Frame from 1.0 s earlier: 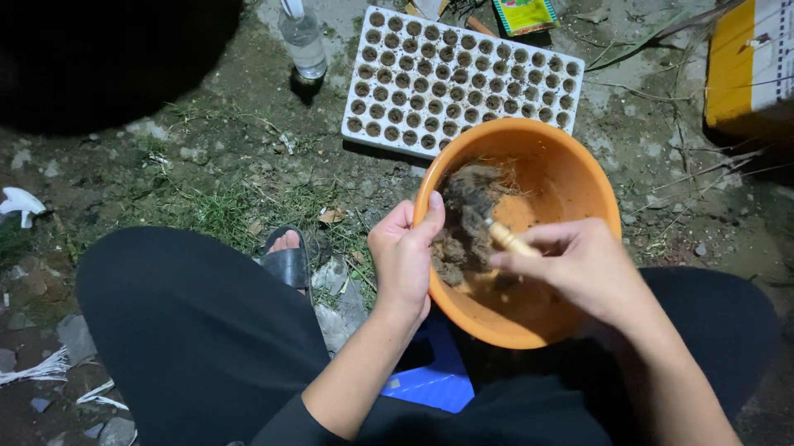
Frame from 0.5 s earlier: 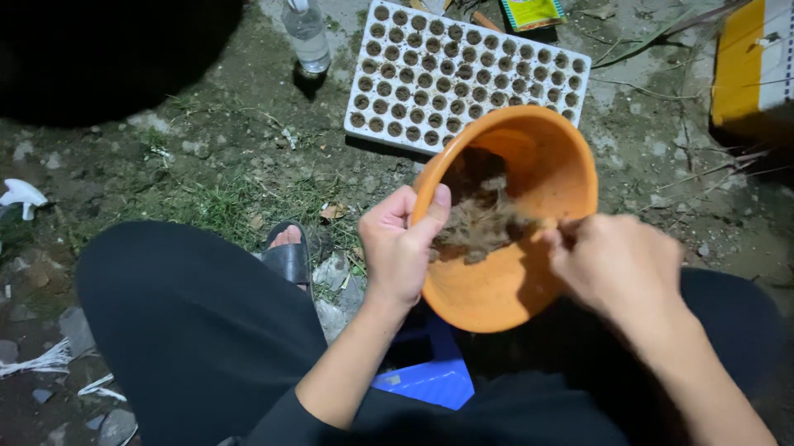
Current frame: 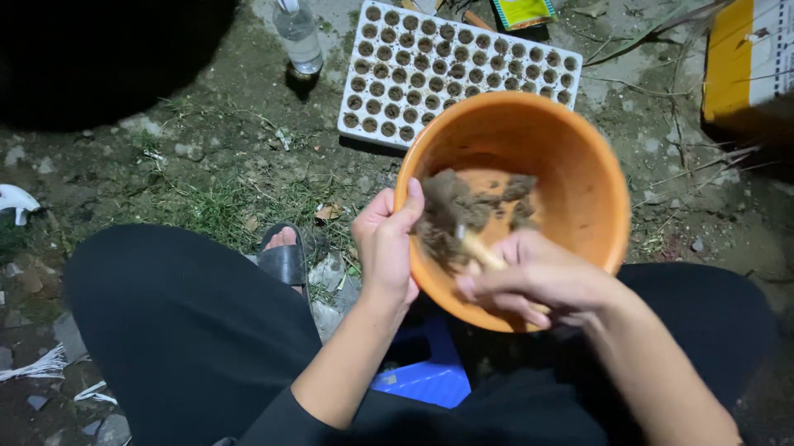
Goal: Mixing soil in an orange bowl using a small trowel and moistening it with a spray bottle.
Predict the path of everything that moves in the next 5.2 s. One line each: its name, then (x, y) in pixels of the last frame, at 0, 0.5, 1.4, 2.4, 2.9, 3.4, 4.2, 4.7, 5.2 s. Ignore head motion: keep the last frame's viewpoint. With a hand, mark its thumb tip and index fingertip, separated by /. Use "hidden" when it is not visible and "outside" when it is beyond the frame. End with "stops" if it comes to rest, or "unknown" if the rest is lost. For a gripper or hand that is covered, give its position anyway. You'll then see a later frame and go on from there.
orange plastic bowl: (512, 208) (487, 212) (486, 249) (479, 223) (465, 214) (479, 215) (477, 219) (477, 219) (468, 219)
small trowel with wooden handle: (466, 239) (518, 194) (467, 210) (479, 180) (484, 268) (478, 182) (499, 173) (465, 212) (505, 209)
left hand: (419, 181)/(408, 224) (424, 183)/(399, 228) (450, 208)/(431, 246) (436, 186)/(419, 228) (419, 177)/(403, 219) (430, 190)/(417, 229) (440, 188)/(420, 230) (446, 195)/(423, 232) (425, 184)/(411, 222)
right hand: (462, 288)/(490, 304) (516, 222)/(528, 208) (473, 220)/(482, 214) (484, 191)/(492, 171) (511, 284)/(518, 270) (486, 190)/(489, 178) (511, 185)/(514, 177) (470, 230)/(469, 201) (523, 225)/(529, 219)

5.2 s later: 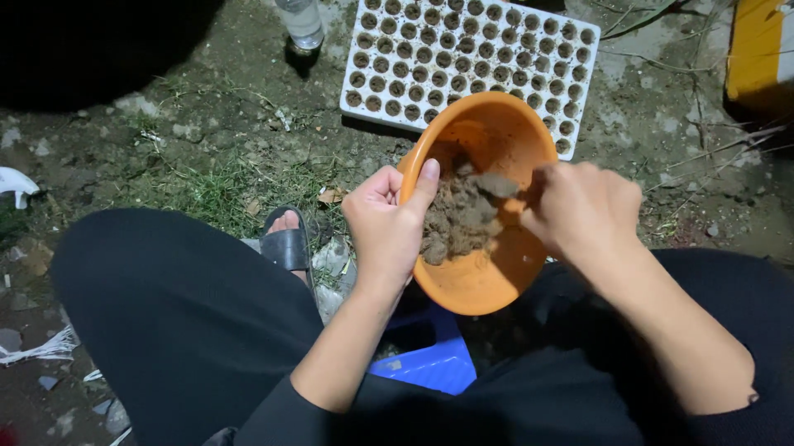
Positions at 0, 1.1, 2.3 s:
orange plastic bowl: (478, 203) (489, 196) (472, 187)
small trowel with wooden handle: (516, 192) (460, 195) (510, 196)
left hand: (433, 166)/(417, 206) (427, 172)/(413, 214) (410, 161)/(384, 209)
right hand: (534, 209)/(541, 203) (469, 217)/(472, 211) (526, 208)/(523, 212)

